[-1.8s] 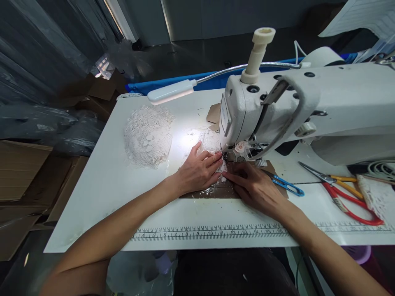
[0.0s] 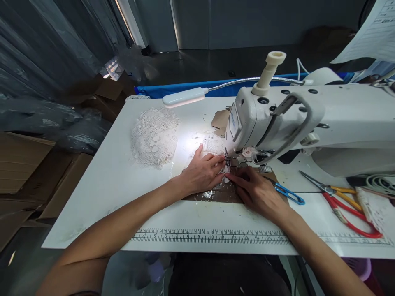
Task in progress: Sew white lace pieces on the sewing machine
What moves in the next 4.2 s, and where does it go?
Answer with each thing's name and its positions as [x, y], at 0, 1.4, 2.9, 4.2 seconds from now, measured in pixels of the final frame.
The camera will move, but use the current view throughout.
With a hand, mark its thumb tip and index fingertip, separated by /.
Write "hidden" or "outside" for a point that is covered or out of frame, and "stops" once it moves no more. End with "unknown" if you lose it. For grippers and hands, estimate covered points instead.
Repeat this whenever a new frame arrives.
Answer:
white lace piece: [214, 151] [216, 146] [215, 148] [210, 144]
left hand: [225, 176]/[226, 167] [223, 166]/[224, 167] [224, 175]/[227, 175] [222, 164]/[224, 155]
right hand: [239, 186]/[226, 177] [241, 181]/[233, 172] [252, 177]/[240, 172] [229, 166]/[233, 165]

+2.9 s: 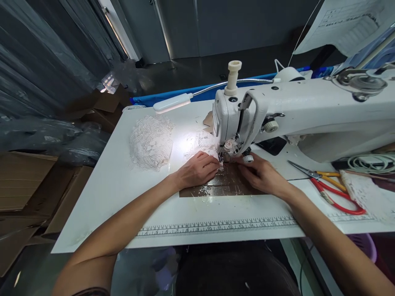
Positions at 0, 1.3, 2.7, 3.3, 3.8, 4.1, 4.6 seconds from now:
left hand: [217, 171]/[219, 170] [214, 161]/[216, 152] [217, 159]/[215, 161] [214, 170]/[215, 169] stops
right hand: [242, 170]/[231, 166] [221, 162]/[226, 161] [240, 165]/[233, 162] [239, 166]/[233, 164] [230, 177]/[220, 171] [234, 172]/[224, 166] [232, 173]/[221, 168]

